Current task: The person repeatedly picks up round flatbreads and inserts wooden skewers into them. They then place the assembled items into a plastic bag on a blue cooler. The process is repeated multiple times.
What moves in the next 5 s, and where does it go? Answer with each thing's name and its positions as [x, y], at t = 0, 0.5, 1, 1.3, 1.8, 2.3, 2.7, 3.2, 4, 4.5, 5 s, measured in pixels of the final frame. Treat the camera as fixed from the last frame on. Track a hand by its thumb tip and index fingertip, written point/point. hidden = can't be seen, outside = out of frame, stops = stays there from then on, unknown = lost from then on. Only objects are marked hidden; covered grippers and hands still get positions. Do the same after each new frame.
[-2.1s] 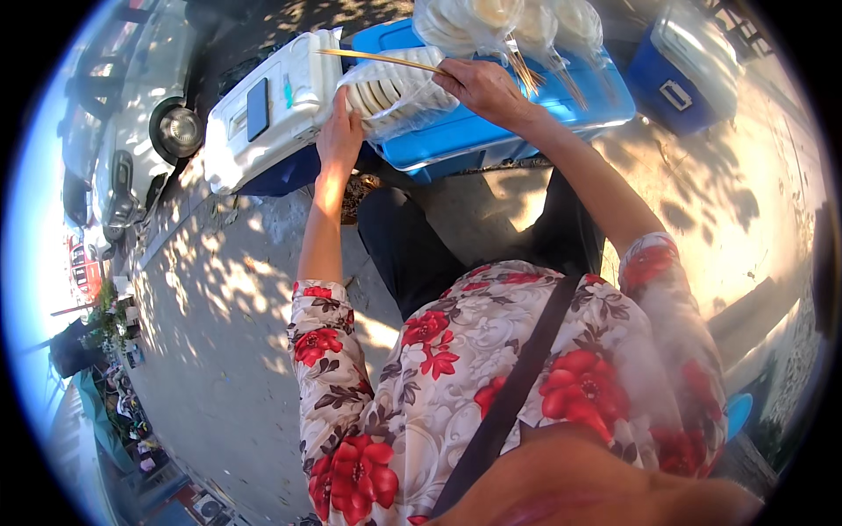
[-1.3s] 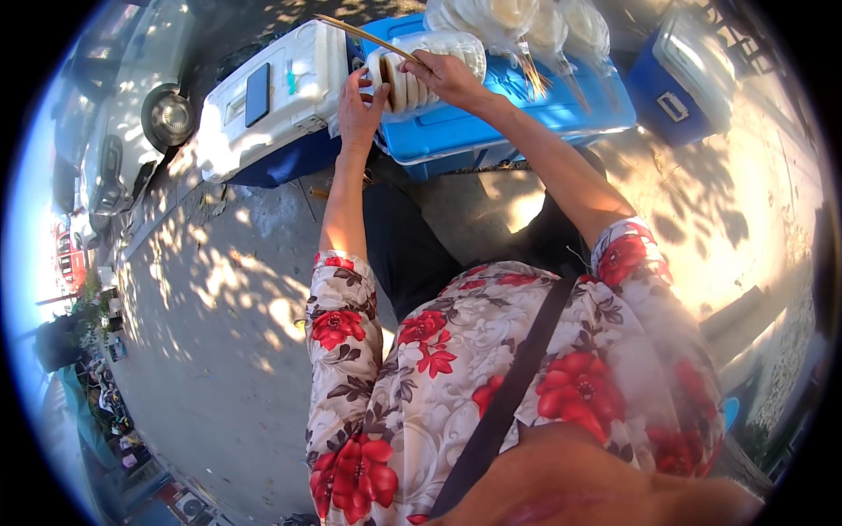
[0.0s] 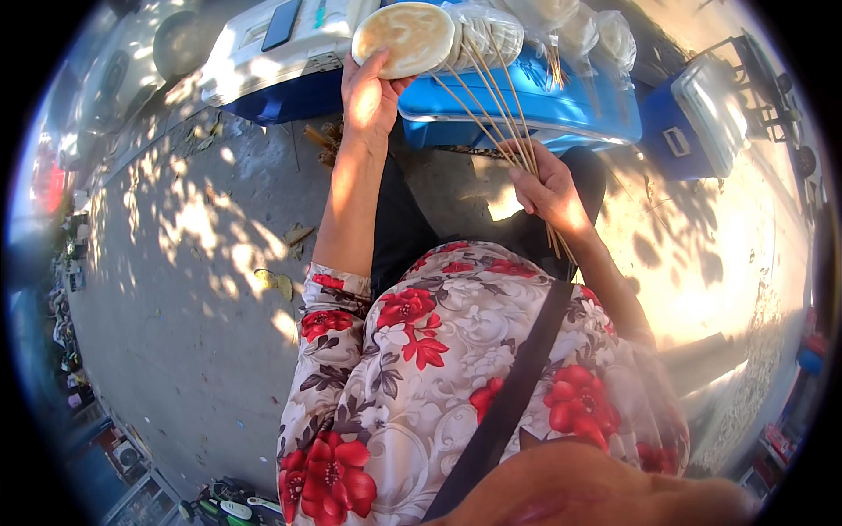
bunch of wooden skewers: [513, 137] [507, 134] [501, 133] [502, 133] [492, 117] [512, 152] [516, 155] [514, 147] [511, 121] [491, 176] [546, 137]
round flatbread: [403, 41] [418, 44] [433, 69] [451, 76] [464, 89] [407, 73] [403, 72] [417, 75] [465, 99] [454, 125] [496, 72]
left hand: [384, 50]/[376, 32] [402, 55]/[389, 37] [395, 54]/[401, 46] [414, 60]/[418, 51] [431, 73]/[435, 62] [388, 67]/[386, 54] [384, 66]/[383, 53] [402, 69]/[392, 53] [459, 92]/[446, 70] [435, 112]/[428, 100] [342, 60]/[343, 60]
right hand: [514, 170]/[502, 150] [507, 167]/[497, 148] [503, 169]/[492, 150] [506, 170]/[496, 153] [488, 146]/[479, 142] [517, 185]/[503, 161] [522, 191]/[509, 167] [515, 174]/[502, 157] [498, 140]/[493, 148] [493, 201]/[491, 206] [517, 168]/[513, 171]

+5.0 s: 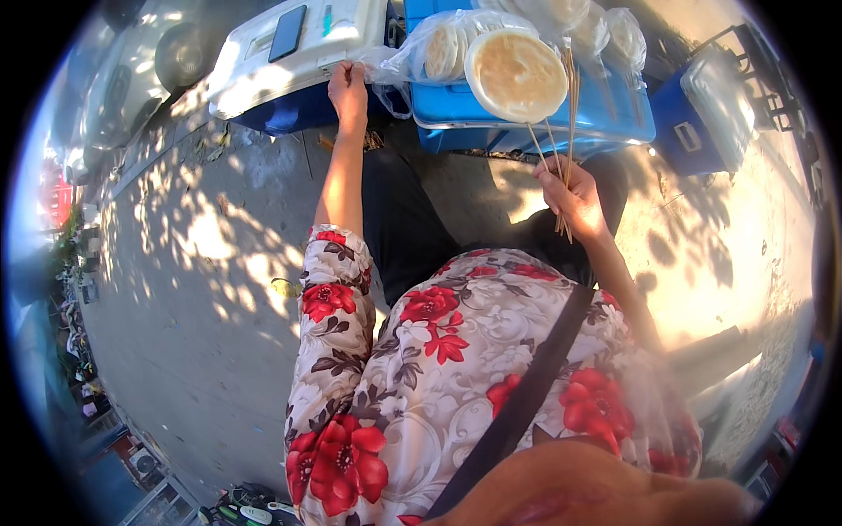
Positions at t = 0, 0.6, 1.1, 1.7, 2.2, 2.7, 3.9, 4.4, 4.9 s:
bunch of wooden skewers: [568, 142] [477, 66] [577, 152] [638, 169] [636, 169] [642, 179] [612, 134] [559, 146] [585, 150]
round flatbread: [517, 76] [449, 22] [567, 67] [608, 69] [607, 69] [616, 77] [607, 78] [572, 90] [606, 105]
clear plastic bag with handles: [378, 68] [443, 90] [518, 161] [548, 180] [550, 181] [553, 184] [547, 146] [489, 136] [515, 140]
small crumpled wad of plastic: hidden [366, 114] [348, 115] [383, 125] [392, 121] [427, 29] hidden hidden hidden
left hand: [358, 65]/[359, 65] [425, 66]/[427, 57] [372, 129]/[359, 114] [382, 143]/[386, 134] [393, 131]/[388, 127] [430, 42]/[446, 48] [518, 136]/[521, 128] [511, 115]/[490, 114] [479, 112]/[481, 96]
right hand: [541, 173]/[537, 176] [457, 94]/[466, 87] [553, 164]/[557, 161] [590, 180]/[594, 172] [591, 181]/[595, 173] [593, 193]/[595, 184] [583, 146]/[579, 148] [526, 169]/[535, 162] [554, 162]/[562, 163]

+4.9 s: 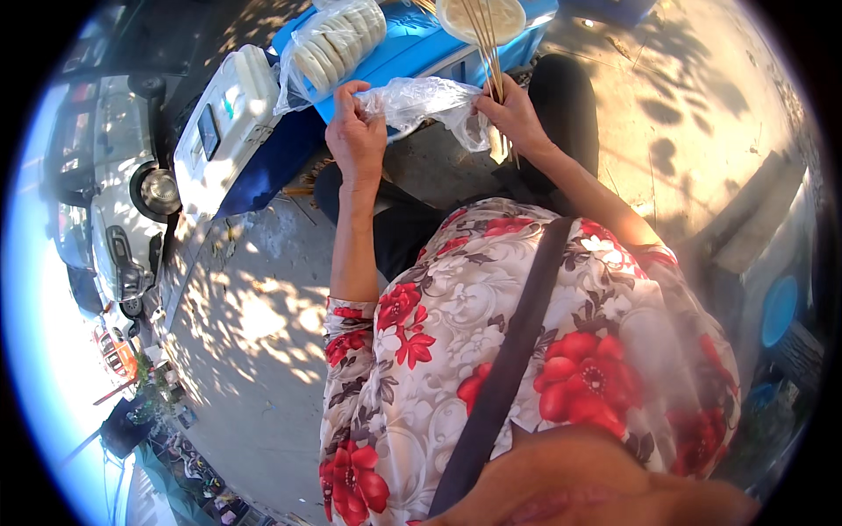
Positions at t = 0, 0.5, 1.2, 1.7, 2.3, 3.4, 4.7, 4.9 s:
bunch of wooden skewers: [493, 68] [528, 52] [501, 80] [473, 160] [470, 138] [487, 85] [452, 98] [459, 107]
round flatbread: [480, 17] [505, 3] [451, 26] [395, 149] [409, 129] [448, 41] [386, 78] [397, 79]
clear plastic bag with handles: [424, 105] [416, 109] [389, 153] [347, 177] [339, 177] [378, 58] [360, 95] [374, 91]
left hand: [377, 105]/[366, 92] [332, 87]/[320, 69] [353, 104]/[352, 111] [338, 103]/[341, 104] [333, 109]/[334, 109] [329, 40]/[344, 33] [397, 113]/[396, 110] [434, 122]/[434, 122]
right hand: [474, 99]/[483, 95] [501, 69]/[509, 70] [502, 105]/[503, 102] [491, 195]/[487, 198] [487, 174]/[487, 180] [482, 107]/[470, 99] [438, 108]/[427, 123] [441, 116]/[445, 133]

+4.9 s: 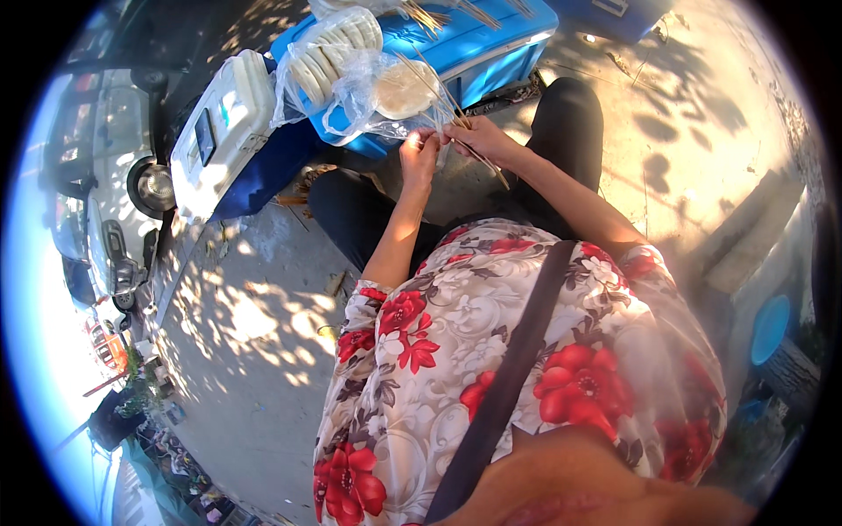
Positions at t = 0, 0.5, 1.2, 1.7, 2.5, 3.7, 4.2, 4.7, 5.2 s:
bag of stacked flatbreads: [330, 54] [330, 54] [322, 59] [297, 59] [301, 74] [275, 88] stops
bunch of wooden skewers: [463, 121] [464, 115] [476, 90] [438, 72] [384, 56] [475, 18] [488, 72] [415, 134] [408, 147]
round flatbread: [404, 89] [416, 97] [427, 84] [391, 55] [399, 51] stops
round flatbread: hidden hidden hidden hidden hidden hidden [285, 104] [282, 81] [274, 119]
clear plastic bag with handles: [382, 100] [395, 105] [402, 99] [369, 69] [365, 84] [393, 36] [353, 69] stops
left hand: [437, 134]/[438, 133] [421, 152]/[431, 150] [355, 63]/[366, 27] [326, 51]/[308, 23] [299, 91]/[267, 89] [400, 26]/[396, 13] [268, 111]/[261, 108] [272, 82]/[273, 88] [246, 140]/[260, 121]
right hand: [445, 129]/[448, 145] [450, 134]/[454, 137] [470, 122]/[476, 128] [428, 90]/[431, 97] [390, 81]/[389, 90] [455, 5]/[441, 13] [474, 71]/[454, 83] [449, 173]/[435, 177] [443, 178]/[427, 163]

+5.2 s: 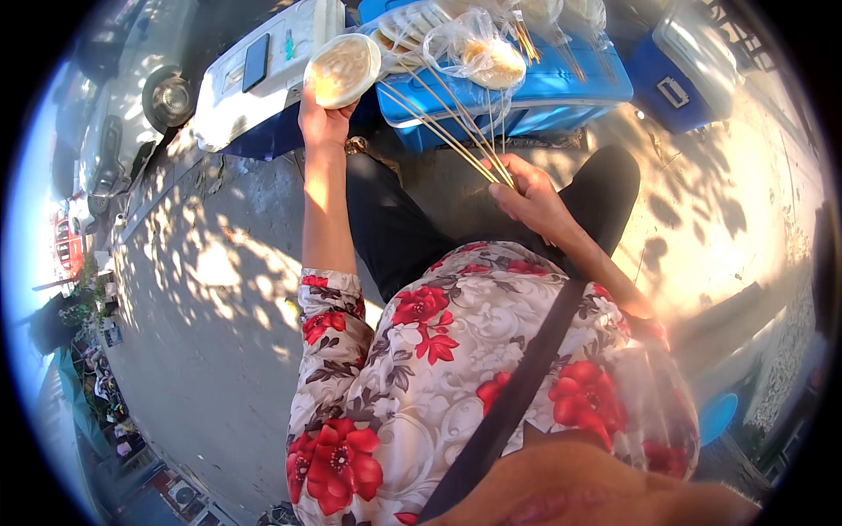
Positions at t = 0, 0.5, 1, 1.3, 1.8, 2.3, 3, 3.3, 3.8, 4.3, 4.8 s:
bunch of wooden skewers: [471, 149] [493, 145] [483, 137] [483, 128] [486, 125] [518, 154] [525, 141] [525, 138] [542, 172] [521, 165] [564, 144]
round flatbread: [342, 71] [372, 65] [415, 77] [441, 87] [452, 94] [393, 74] [467, 97] [481, 109] [509, 145] [491, 151] [543, 105]
clear plastic bag with handles: [476, 59] [476, 59] [476, 59] [476, 59] [476, 59] [476, 59] [476, 59] [476, 59] [476, 59] [496, 59] [534, 71]
left hand: [306, 79]/[326, 67] [340, 72]/[348, 60] [388, 81]/[380, 64] [416, 89]/[410, 70] [423, 90]/[420, 73] [368, 73]/[364, 62] [450, 91]/[437, 70] [468, 101]/[454, 79] [456, 128]/[444, 107] [453, 39]/[445, 38] [546, 45]/[535, 44]
right hand: [493, 189]/[482, 170] [510, 199]/[501, 181] [501, 190]/[491, 166] [497, 180]/[488, 156] [501, 169]/[484, 151] [546, 217]/[533, 185] [540, 195]/[528, 166] [530, 184]/[519, 158] [551, 202]/[538, 193] [540, 200]/[527, 186] [552, 164]/[549, 151]

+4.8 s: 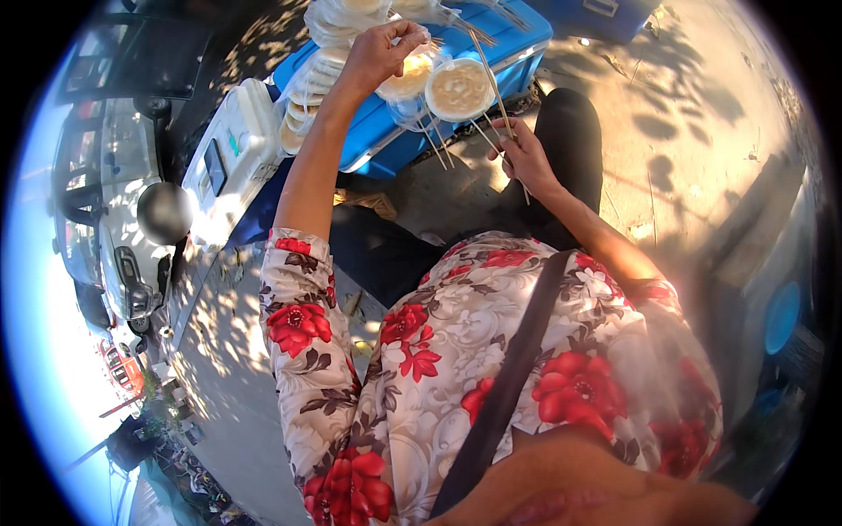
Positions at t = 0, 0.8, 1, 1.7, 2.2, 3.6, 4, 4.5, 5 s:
bunch of wooden skewers: [503, 113] [457, 115] [456, 99] [526, 98] [460, 169] [435, 162] [426, 156] [428, 151] [444, 167]
round flatbread: [460, 89] [419, 103] [416, 78] [403, 79] stops
round flatbread: [292, 137] [292, 137] [292, 137] [297, 134] [281, 140] [323, 139] [355, 137] [379, 134] [321, 140]
clear plastic bag with handles: [412, 74] [422, 70] [423, 78] [376, 93] stops
left hand: [425, 36]/[420, 40] [430, 36]/[429, 24] [433, 39]/[432, 27] [291, 152]/[286, 156] [275, 150]/[270, 154] [302, 151]/[294, 138] [332, 146]/[325, 128] [355, 141]/[343, 121] [300, 147]/[297, 137]
right hand: [501, 138]/[493, 127] [462, 140]/[455, 135] [456, 117]/[451, 117] [519, 125]/[506, 129] [470, 179]/[455, 174] [471, 192]/[452, 175] [456, 186]/[437, 168] [435, 172]/[427, 161] [494, 194]/[470, 171]

